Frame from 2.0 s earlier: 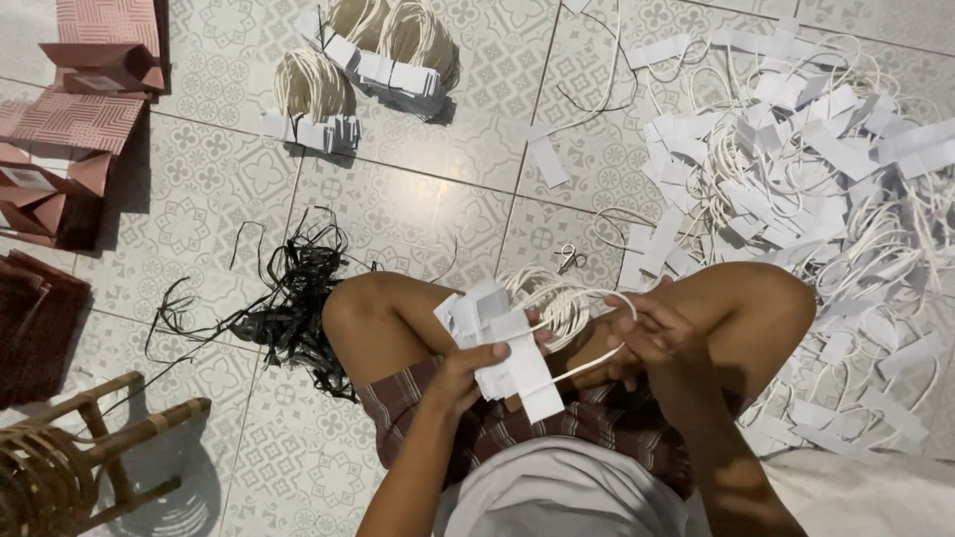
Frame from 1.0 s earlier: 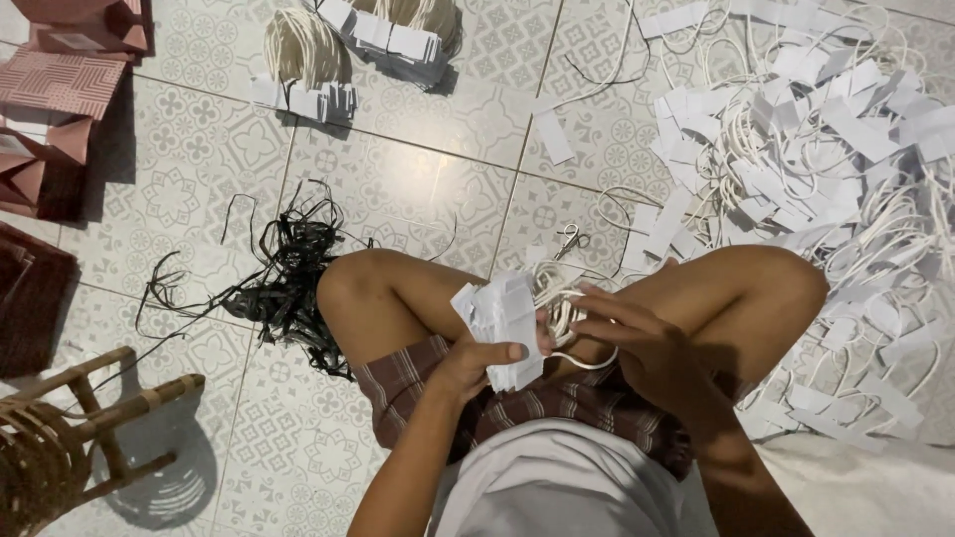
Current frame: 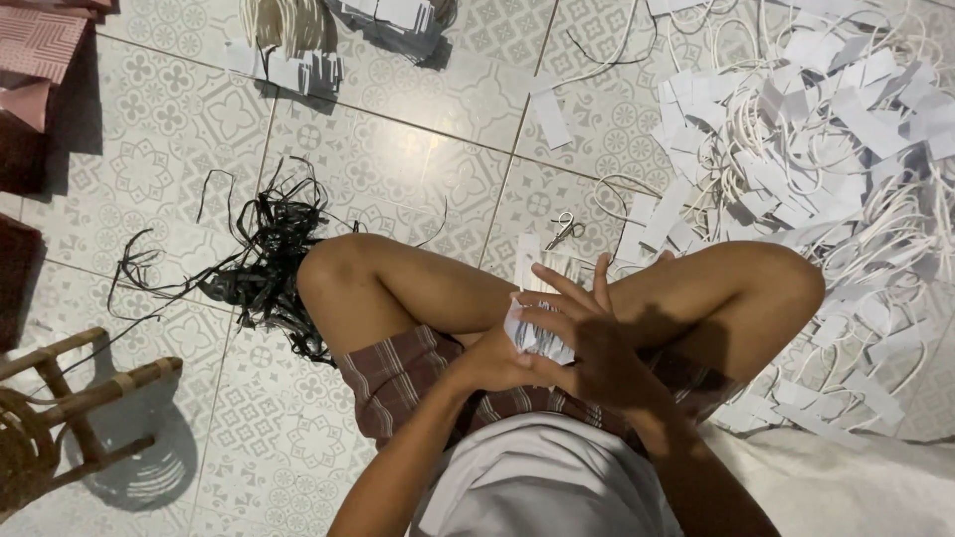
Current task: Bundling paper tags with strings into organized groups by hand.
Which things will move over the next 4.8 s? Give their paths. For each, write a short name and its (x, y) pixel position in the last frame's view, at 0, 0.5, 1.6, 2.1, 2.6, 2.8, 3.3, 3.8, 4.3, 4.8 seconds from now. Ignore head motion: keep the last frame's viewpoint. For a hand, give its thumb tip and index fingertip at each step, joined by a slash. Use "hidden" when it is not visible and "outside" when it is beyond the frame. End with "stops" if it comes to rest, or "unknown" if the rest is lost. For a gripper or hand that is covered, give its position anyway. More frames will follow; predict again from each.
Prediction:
stacked bundle of white paper tags with strings: (540, 321) (531, 323) (540, 371) (584, 354) (672, 357) (682, 353) (653, 334) (645, 324) (629, 310) (628, 301)
few white paper tags with string loops: hidden hidden hidden hidden hidden hidden hidden (803, 256) (810, 207) (807, 227)
left hand: (549, 381)/(560, 332) (489, 332)/(549, 316) (500, 457)/(500, 427) unknown
right hand: (511, 368)/(515, 311) (567, 320)/(587, 241) (558, 259)/(591, 282) (595, 261)/(627, 279) (693, 332)/(688, 284) (835, 287)/(836, 274) (838, 292)/(841, 282) (812, 310)/(811, 295) (845, 219)/(838, 225) (895, 226)/(910, 199)

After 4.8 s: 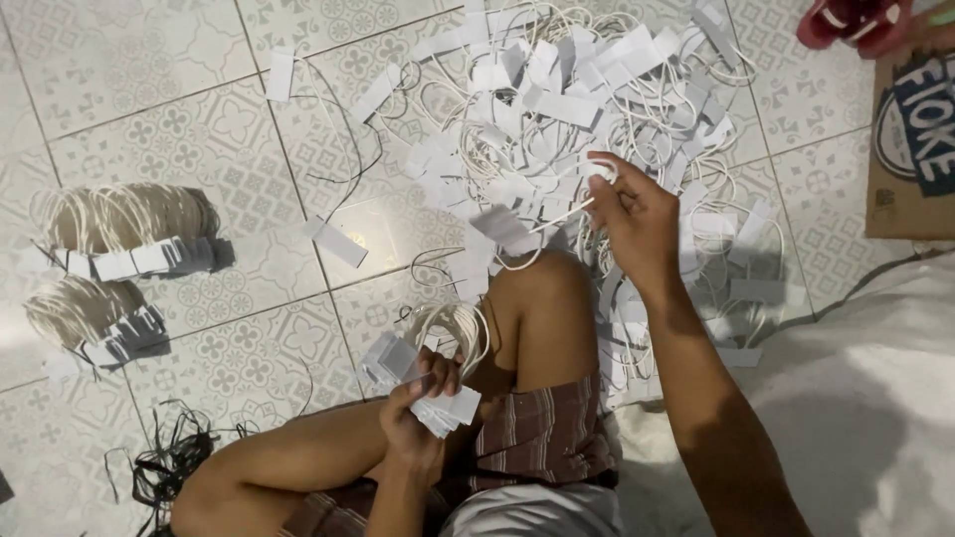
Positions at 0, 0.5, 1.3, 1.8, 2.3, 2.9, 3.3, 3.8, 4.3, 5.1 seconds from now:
stacked bundle of white paper tags with strings: (428, 370) (420, 376) (355, 397) (364, 410) (397, 408) (406, 410) (391, 404) (382, 432) (327, 483) (351, 460)
few white paper tags with string loops: (534, 224) (478, 237) (466, 280) (421, 393) (420, 396) (423, 391) hidden hidden hidden hidden
left hand: (421, 384)/(426, 370) (416, 385)/(415, 371) (342, 414)/(351, 393) (368, 407)/(389, 369) (397, 406)/(418, 375) (420, 419)/(430, 389) (380, 413)/(396, 381) (374, 456)/(403, 433) (288, 516)/(343, 417) (282, 505)/(349, 401)
right hand: (593, 187)/(592, 159) (500, 227)/(485, 219) (464, 301)/(479, 290) (457, 331)/(466, 357) (428, 365)/(431, 331) (440, 331)/(429, 319) (431, 360)/(438, 311) (405, 400)/(398, 402) (402, 432)/(373, 369) (435, 422)/(404, 371)

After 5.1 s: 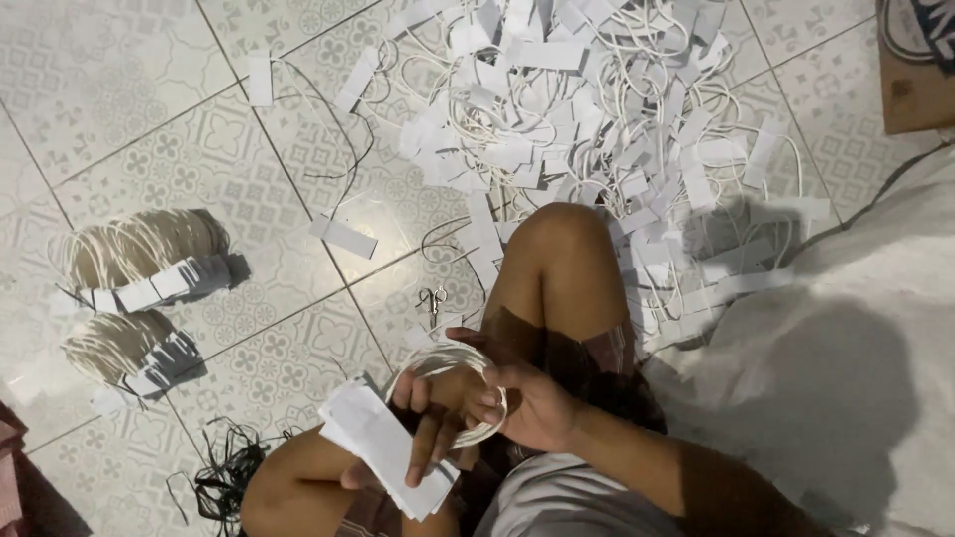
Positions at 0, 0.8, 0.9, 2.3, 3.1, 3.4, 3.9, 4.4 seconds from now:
stacked bundle of white paper tags with strings: (413, 425) (432, 398) (433, 397) (447, 378) (474, 370) (444, 399) (475, 371) (470, 393)
pair of white paper tags with string loops: hidden hidden hidden (696, 137) (492, 375) (470, 384) (481, 370) hidden
left hand: (355, 474)/(403, 370) (401, 413)/(419, 372) (401, 410)/(420, 371) (426, 389)/(446, 347) (468, 383)/(491, 349) (442, 412)/(461, 372) (467, 370)/(486, 348) (482, 392)/(500, 373)
right hand: (490, 378)/(450, 336) (638, 145)/(639, 109) (643, 143)/(632, 89) (741, 105)/(738, 88) (517, 302)/(541, 322) (485, 319)/(502, 319) (485, 476)/(418, 404) (497, 458)/(427, 383)

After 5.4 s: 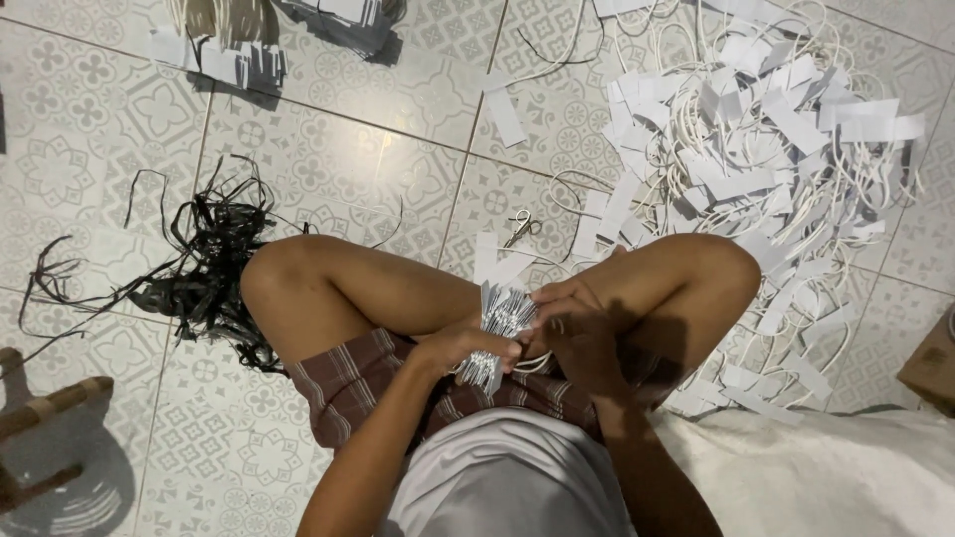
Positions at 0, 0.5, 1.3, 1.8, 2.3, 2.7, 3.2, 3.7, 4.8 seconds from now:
stacked bundle of white paper tags with strings: (503, 334) (507, 336) (494, 307) (495, 317) (463, 281) (473, 277) (499, 286) (529, 289) (534, 284)
bunch of white paper tags with string loops: hidden hidden hidden hidden hidden hidden (780, 232) (749, 228) (809, 234)
left hand: (520, 351)/(519, 349) (521, 346)/(525, 341) (488, 303)/(505, 318) (486, 328)/(507, 305) (442, 285)/(457, 262) (452, 278)/(469, 257) (480, 286)/(496, 264) (496, 289)/(518, 266) (503, 283)/(525, 261)
right hand: (529, 322)/(530, 324) (529, 304)/(526, 311) (506, 411)/(508, 291) (555, 398)/(557, 272) (740, 184)/(748, 164) (735, 188)/(752, 155) (810, 200)/(811, 192) (754, 207)/(752, 208) (860, 223)/(851, 209)

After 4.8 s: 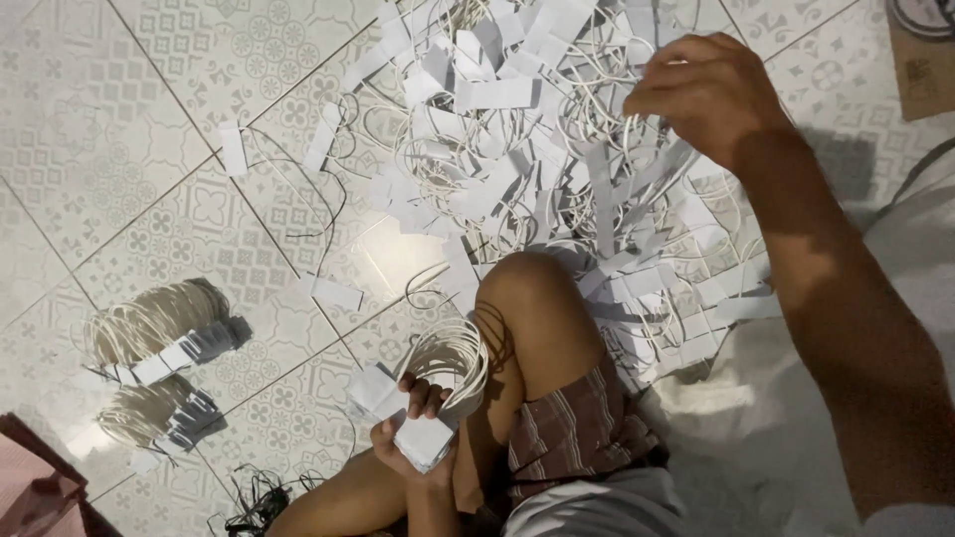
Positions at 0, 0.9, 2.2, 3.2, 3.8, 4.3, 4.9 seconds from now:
stacked bundle of white paper tags with strings: (421, 397) (401, 401) (398, 409) (389, 398) (394, 395) (408, 393) (369, 389)
bunch of white paper tags with string loops: (624, 157) (601, 174) (378, 285) (432, 204) (396, 221) (346, 272) (374, 286)
single white paper tag with string: hidden hidden hidden (257, 384) (257, 384) (271, 375) (284, 368)
left hand: (387, 423)/(400, 386) (370, 428)/(381, 392) (380, 428)/(385, 397) (374, 410)/(380, 381) (383, 409)/(386, 382) (412, 402)/(412, 370) (343, 404)/(349, 372)
right hand: (661, 105)/(632, 109) (618, 117)/(594, 119) (367, 217)/(372, 214) (468, 204)/(464, 191) (421, 240)/(418, 211) (363, 251)/(362, 234) (396, 258)/(396, 249)

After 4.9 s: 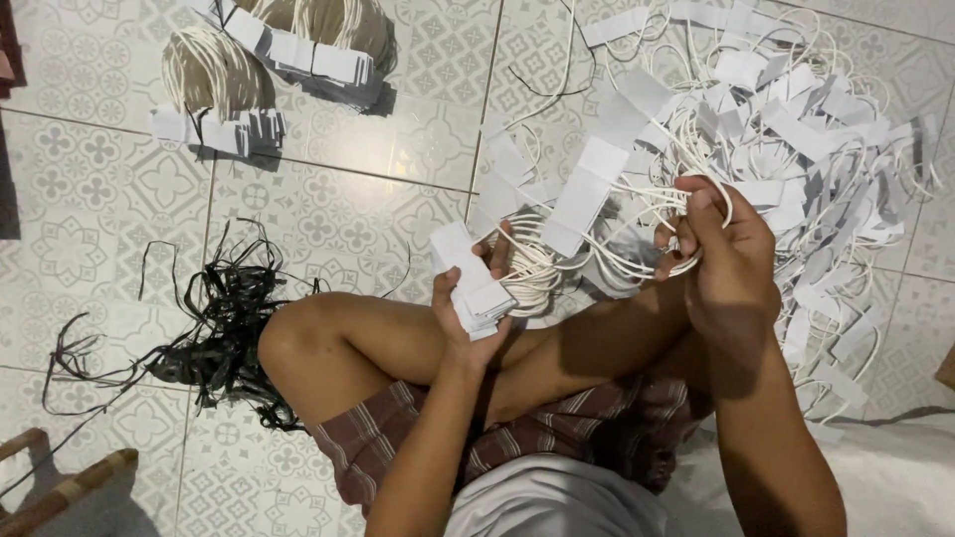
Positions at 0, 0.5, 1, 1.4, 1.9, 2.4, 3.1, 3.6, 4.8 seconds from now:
stacked bundle of white paper tags with strings: (489, 276) (478, 278) (474, 283) (467, 285) (467, 288) (467, 295) (490, 303) (478, 299) (503, 308)
bunch of white paper tags with string loops: (619, 194) (601, 231) (588, 239) (642, 190) (621, 227) (645, 222) (586, 276) (567, 287) (542, 334)
single white paper tag with string: (500, 201) (479, 213) (452, 208) (411, 262) (425, 147) stops
left hand: (452, 272)/(474, 246) (433, 268)/(454, 249) (419, 273)/(444, 254) (406, 275)/(427, 251) (455, 267)/(462, 259) (456, 282)/(468, 269) (514, 314)/(515, 300) (502, 310)/(491, 288) (491, 317)/(536, 303)
right hand: (702, 192)/(683, 181) (671, 210)/(654, 199) (670, 218)/(658, 215) (705, 207)/(705, 194) (634, 233)/(648, 187) (694, 209)/(686, 192) (651, 237)/(653, 206) (617, 289)/(621, 216) (587, 265)/(577, 251)

